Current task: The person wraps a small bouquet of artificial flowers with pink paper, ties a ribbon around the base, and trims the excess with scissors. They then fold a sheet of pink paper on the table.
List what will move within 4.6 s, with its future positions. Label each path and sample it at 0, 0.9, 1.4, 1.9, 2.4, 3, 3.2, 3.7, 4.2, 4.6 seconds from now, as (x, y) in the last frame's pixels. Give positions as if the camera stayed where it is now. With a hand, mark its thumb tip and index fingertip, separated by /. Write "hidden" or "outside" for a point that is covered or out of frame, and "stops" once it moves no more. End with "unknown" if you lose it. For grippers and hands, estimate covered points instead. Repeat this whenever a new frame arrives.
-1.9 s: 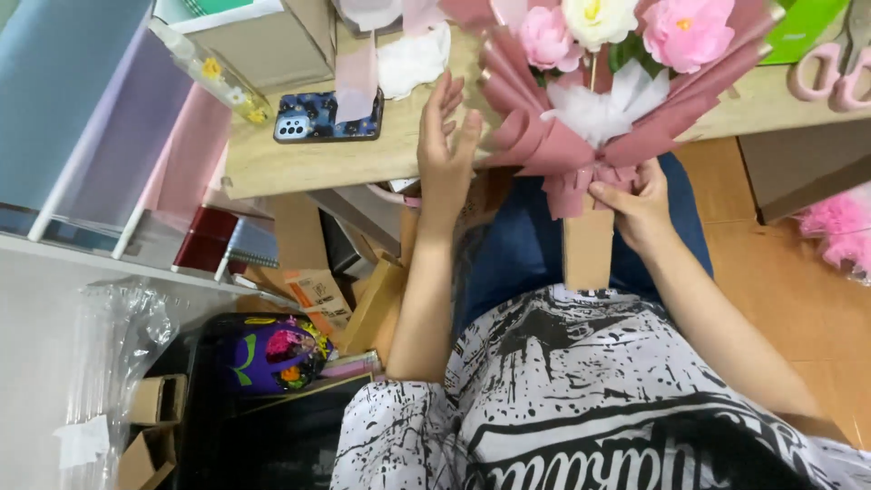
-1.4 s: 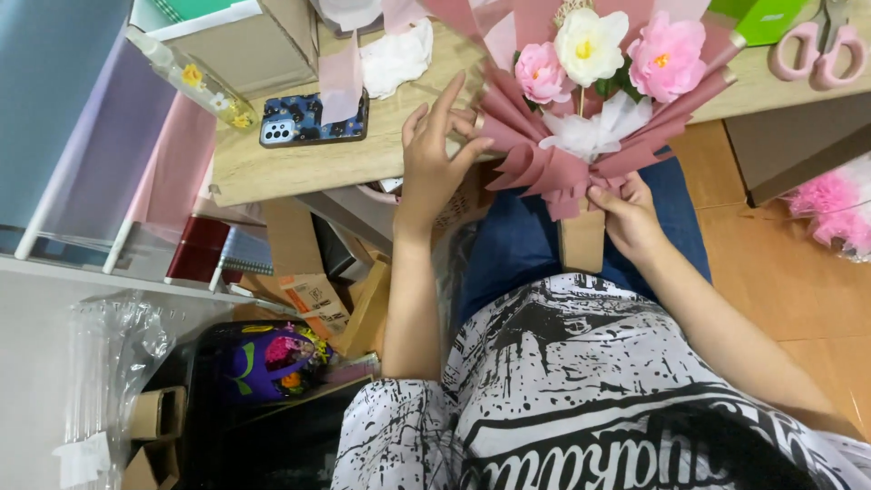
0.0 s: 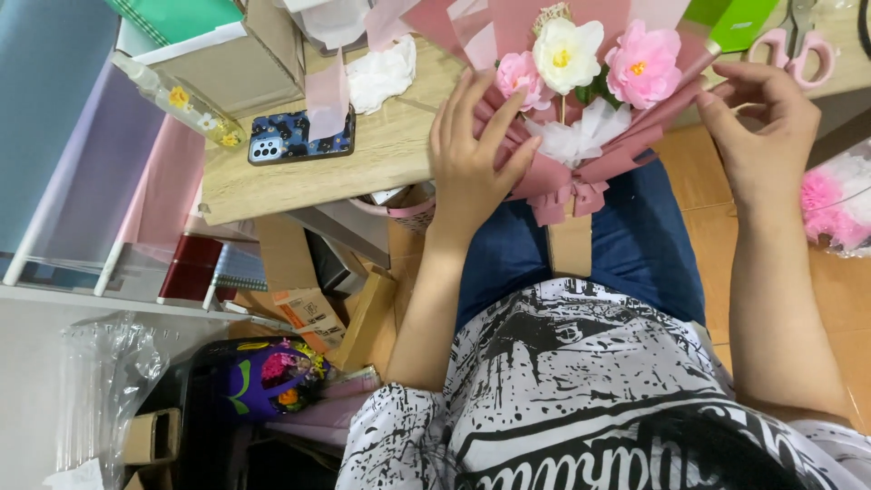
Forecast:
flower bouquet wrapped in pink paper: (572, 109) (587, 100) (581, 103) (590, 101) (605, 96) (590, 103) (594, 101) (578, 105) (575, 96) (589, 95)
left hand: (539, 135)/(522, 93) (505, 101)/(503, 74) (496, 102)/(483, 65) (486, 45)/(461, 9) (481, 52)/(463, 14) outside (516, 15)/outside (496, 116)/(472, 87) (487, 164)/(434, 96) (591, 89)/(519, 32)
right hand: (704, 94)/(720, 70) (545, 129)/(563, 107) (525, 160)/(544, 127) (526, 156)/(573, 125) (536, 144)/(591, 109) (521, 161)/(568, 130) (525, 160)/(569, 125) (805, 49)/(795, 34) (759, 108)/(755, 52) (737, 111)/(756, 63)

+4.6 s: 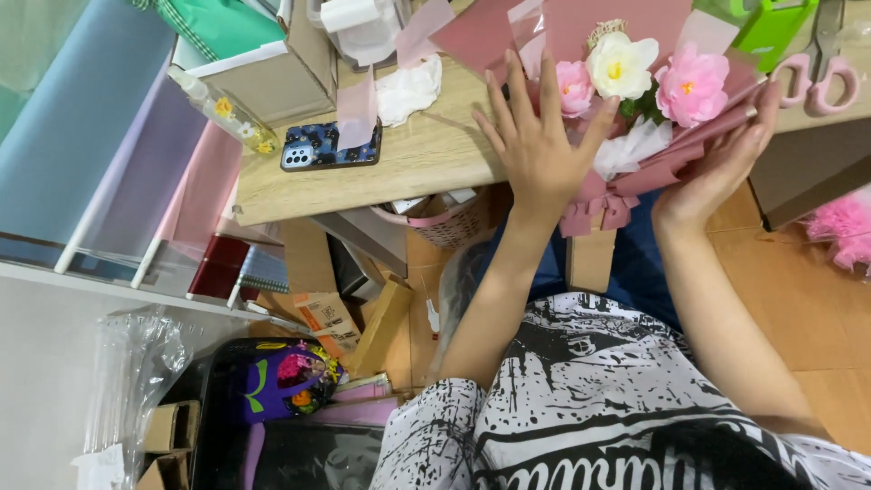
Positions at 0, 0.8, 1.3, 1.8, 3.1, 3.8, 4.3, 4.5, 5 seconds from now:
left hand: (614, 110)/(547, 56) (555, 144)/(511, 109) (502, 146)/(504, 148) (497, 98)/(474, 79) (521, 99)/(508, 72) (515, 130)/(495, 113) (496, 160)/(476, 141) (497, 163)/(475, 139) (505, 157)/(476, 127)
right hand: (760, 135)/(780, 90) (771, 86)/(771, 100) (803, 88)/(770, 109) (832, 82)/(819, 54) (743, 96)/(764, 66) (750, 96)/(769, 77) (746, 136)/(770, 124) (743, 144)/(769, 126) (763, 132)/(762, 123)

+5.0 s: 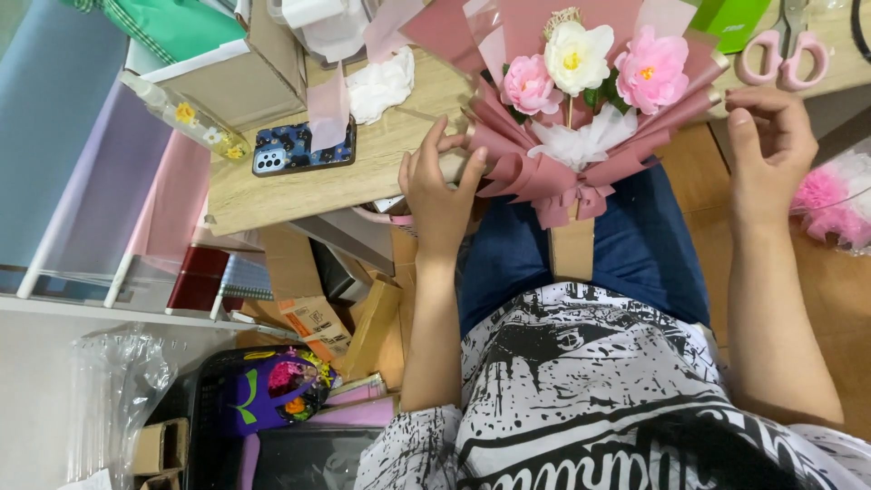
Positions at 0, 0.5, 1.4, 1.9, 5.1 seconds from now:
left hand: (483, 152)/(450, 122) (460, 150)/(432, 120) (450, 24)/(518, 50) (467, 69)/(465, 97) (439, 29)/(422, 2)
right hand: (740, 111)/(740, 102) (746, 102)/(737, 115) outside/(691, 12) (718, 36)/(710, 38) outside

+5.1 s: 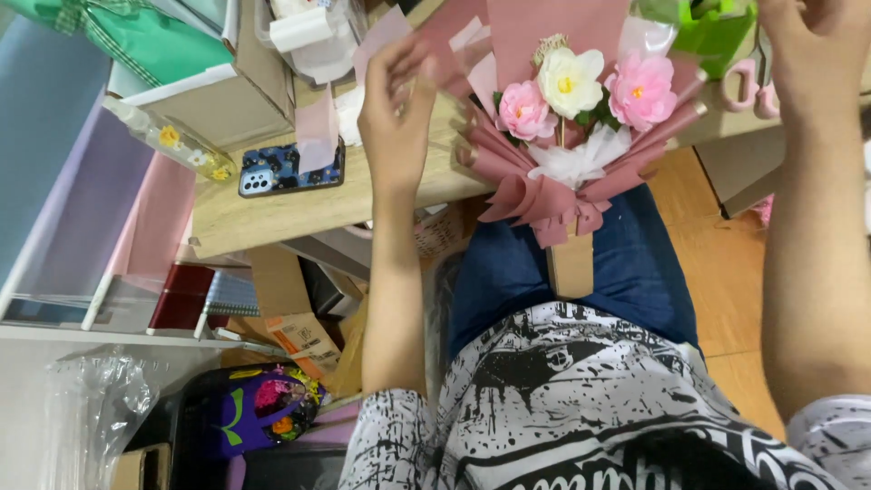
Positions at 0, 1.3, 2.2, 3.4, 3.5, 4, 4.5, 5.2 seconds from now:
flower bouquet wrapped in pink paper: (569, 129) (569, 129) (569, 129) (575, 137) (570, 138) (611, 126) (584, 31) (568, 46)
left hand: (430, 66)/(414, 39) (539, 264)/(465, 257) (434, 262)/(392, 254) (572, 221)/(554, 191) (574, 229)/(560, 202) (548, 202)/(539, 173) (566, 141)/(551, 117) (549, 141)/(534, 149)
right hand: outside (661, 213)/(699, 185) (691, 226)/(747, 200) (590, 215)/(602, 188) (582, 223)/(596, 190) (571, 193)/(586, 158) (558, 149)/(569, 115) (572, 162)/(573, 138)

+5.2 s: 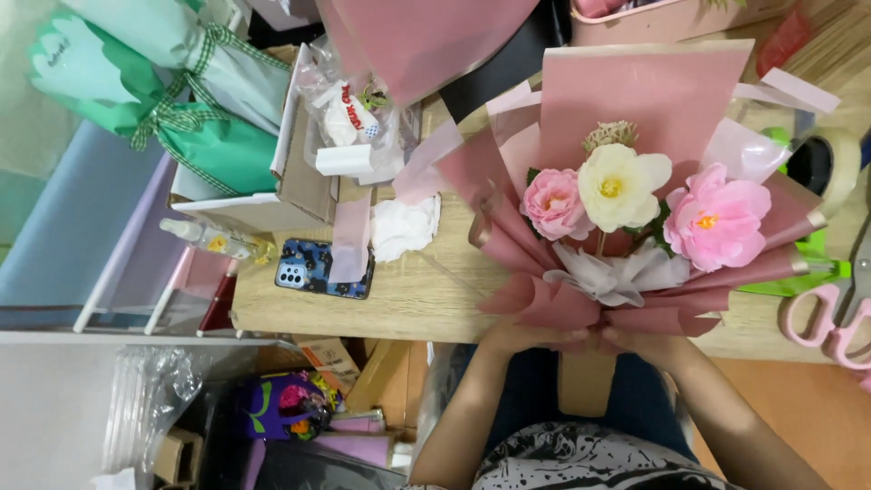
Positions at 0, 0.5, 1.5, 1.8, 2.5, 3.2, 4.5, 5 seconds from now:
flower bouquet wrapped in pink paper: (612, 229) (628, 246) (611, 263) (594, 269) (618, 285) (602, 290) (567, 236) (575, 247)
light pink paper strip: (426, 163) (426, 163) (426, 163) (426, 163) (426, 163) (426, 163) (403, 163) (543, 317)
left hand: (569, 330)/(562, 296) (567, 324)/(568, 296) (510, 286)/(544, 291) (595, 364)/(579, 319) (536, 313)/(562, 311) (550, 399)/(528, 335) (410, 210)/(379, 192) (523, 389)/(515, 363)
right hand: (597, 329)/(608, 292) (582, 320)/(597, 284) (577, 357)/(582, 305) (569, 371)/(576, 346) (559, 377)/(581, 334) (602, 386)/(605, 353) (580, 302)/(594, 309) (563, 385)/(555, 349)

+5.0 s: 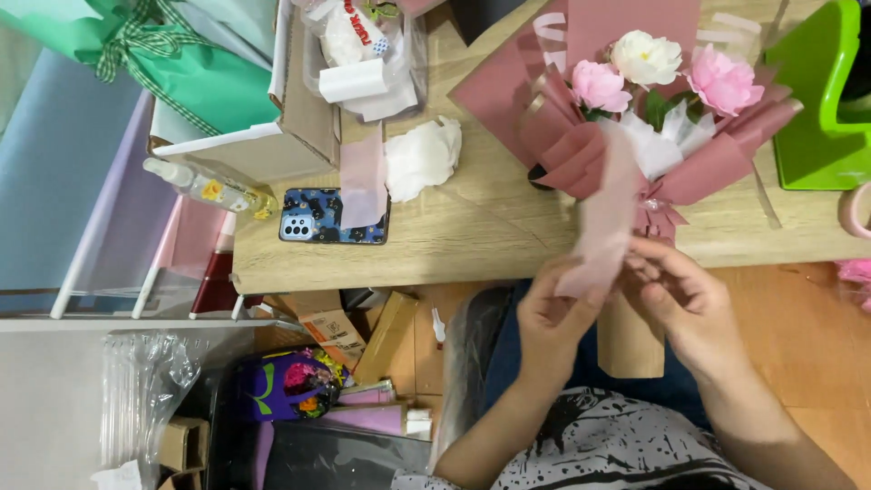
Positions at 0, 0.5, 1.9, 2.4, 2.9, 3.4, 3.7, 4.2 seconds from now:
flower bouquet wrapped in pink paper: (642, 129) (642, 129) (633, 161) (629, 169) (607, 174) (615, 187) (612, 188) (603, 184)
light pink paper strip: (606, 218) (720, 236) (723, 236) (696, 274) (677, 274) (708, 280) (706, 282) (699, 273)
left hand: (596, 292)/(583, 268) (671, 325)/(663, 290) (656, 276)/(644, 252) (628, 279)/(597, 240) (621, 266)/(613, 249) (631, 269)/(618, 273) (635, 274)/(616, 262) (637, 273)/(618, 246)
right hand: (639, 285)/(621, 252) (687, 280)/(728, 270) (677, 254)/(696, 243) (681, 266)/(697, 248) (681, 264)/(700, 273) (666, 269)/(705, 237) (669, 271)/(706, 244) (680, 263)/(721, 236)

